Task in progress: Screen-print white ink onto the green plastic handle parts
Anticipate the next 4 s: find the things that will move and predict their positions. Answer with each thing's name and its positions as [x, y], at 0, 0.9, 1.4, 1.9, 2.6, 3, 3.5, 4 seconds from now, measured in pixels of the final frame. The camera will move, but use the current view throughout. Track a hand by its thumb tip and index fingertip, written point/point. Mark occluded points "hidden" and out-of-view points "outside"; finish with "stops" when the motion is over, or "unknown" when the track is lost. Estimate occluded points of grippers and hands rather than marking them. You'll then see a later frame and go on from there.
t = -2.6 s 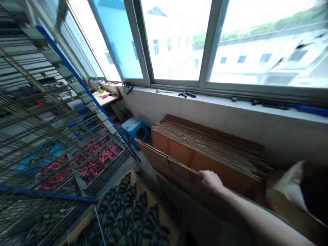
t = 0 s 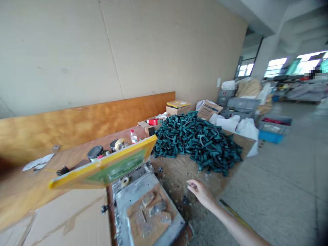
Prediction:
pile of green plastic handles: [197, 142] [199, 144] [203, 143] [202, 137] [201, 137] [199, 143] stops
right hand: [189, 186]/[186, 183] [235, 148]/[234, 151] [226, 152]/[224, 154] [220, 157]/[217, 161] [197, 149]/[194, 155] [193, 157]/[189, 162] [232, 142]/[230, 145] [227, 145]/[224, 150]

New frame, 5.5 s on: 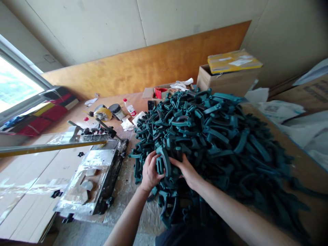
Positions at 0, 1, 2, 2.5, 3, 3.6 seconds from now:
pile of green plastic handles: [210, 154] [210, 155] [210, 155] [211, 147] [204, 149] [211, 147]
left hand: [166, 168]/[161, 155] [162, 217]/[150, 197] [168, 203]/[158, 187] [145, 147]/[137, 137] [177, 229]/[187, 207] [180, 224]/[186, 204]
right hand: [169, 156]/[173, 150] [215, 216]/[204, 193] [196, 213]/[192, 184] [159, 153]/[161, 134] [241, 213]/[221, 194] [222, 195]/[211, 186]

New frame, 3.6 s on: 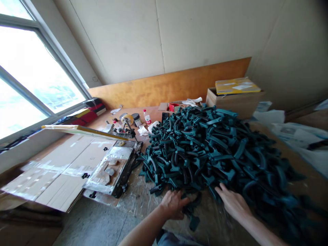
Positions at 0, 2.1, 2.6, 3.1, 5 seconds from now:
flattened cardboard sheet: [59, 171] hidden [35, 160] stops
yellow-edged printing screen frame: [85, 133] [85, 133] [85, 133] [85, 154] [86, 163]
pile of green plastic handles: [215, 154] [116, 142] stops
right hand: [225, 199]/[215, 191] [108, 164]/[107, 164] [101, 171]/[101, 163] unknown

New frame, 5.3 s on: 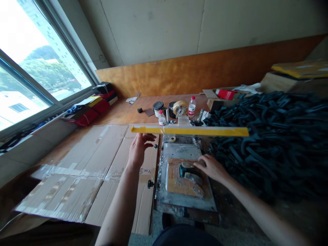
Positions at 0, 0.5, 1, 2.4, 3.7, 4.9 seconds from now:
yellow-edged printing screen frame: [188, 131] [176, 123] [176, 123] [176, 123] [188, 123] [181, 173]
small ink squeegee: [183, 122] hidden hidden hidden hidden [183, 171]
green plastic handle: [189, 171] [169, 180] hidden [142, 178] stops
left hand: [140, 130]/[150, 133] [170, 176]/[176, 183] unknown
right hand: [197, 160]/[201, 160] [187, 179]/[187, 178] [237, 143]/[240, 141] [274, 147]/[272, 146] [181, 177]/[175, 168] [189, 172]/[187, 175]

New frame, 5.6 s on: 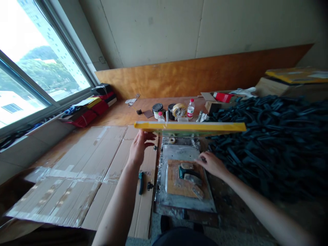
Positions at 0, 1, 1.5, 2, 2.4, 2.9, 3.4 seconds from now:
yellow-edged printing screen frame: [189, 128] [177, 125] [186, 124] [183, 152] [180, 174] [180, 175] [188, 135]
small ink squeegee: [183, 120] [183, 120] [183, 120] [183, 120] [184, 177] [182, 165] [184, 125]
green plastic handle: [189, 172] [159, 179] [136, 184] stops
green plastic handle: hidden hidden [188, 173] hidden hidden hidden [127, 188]
right hand: [197, 157]/[201, 159] [235, 153]/[227, 153] [193, 175]/[182, 172] [195, 151]/[193, 142] [191, 176]/[190, 180] [186, 169]/[181, 164] [197, 155]/[200, 154]

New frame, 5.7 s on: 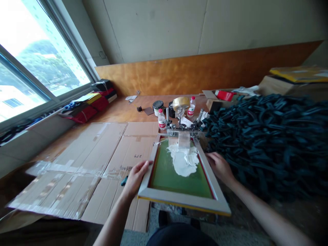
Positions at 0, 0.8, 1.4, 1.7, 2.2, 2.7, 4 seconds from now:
yellow-edged printing screen frame: [181, 171] [179, 171] [182, 168] [189, 122] [184, 122] [184, 122] [179, 171]
small ink squeegee: [184, 141] [182, 165] [184, 140] hidden hidden hidden [185, 177]
green plastic handle: hidden hidden hidden [187, 169] [152, 183] hidden [123, 187]
left hand: [149, 161]/[152, 160] [154, 173]/[152, 167] [146, 155]/[152, 158] [140, 123]/[150, 125] [153, 182]/[156, 186] unknown

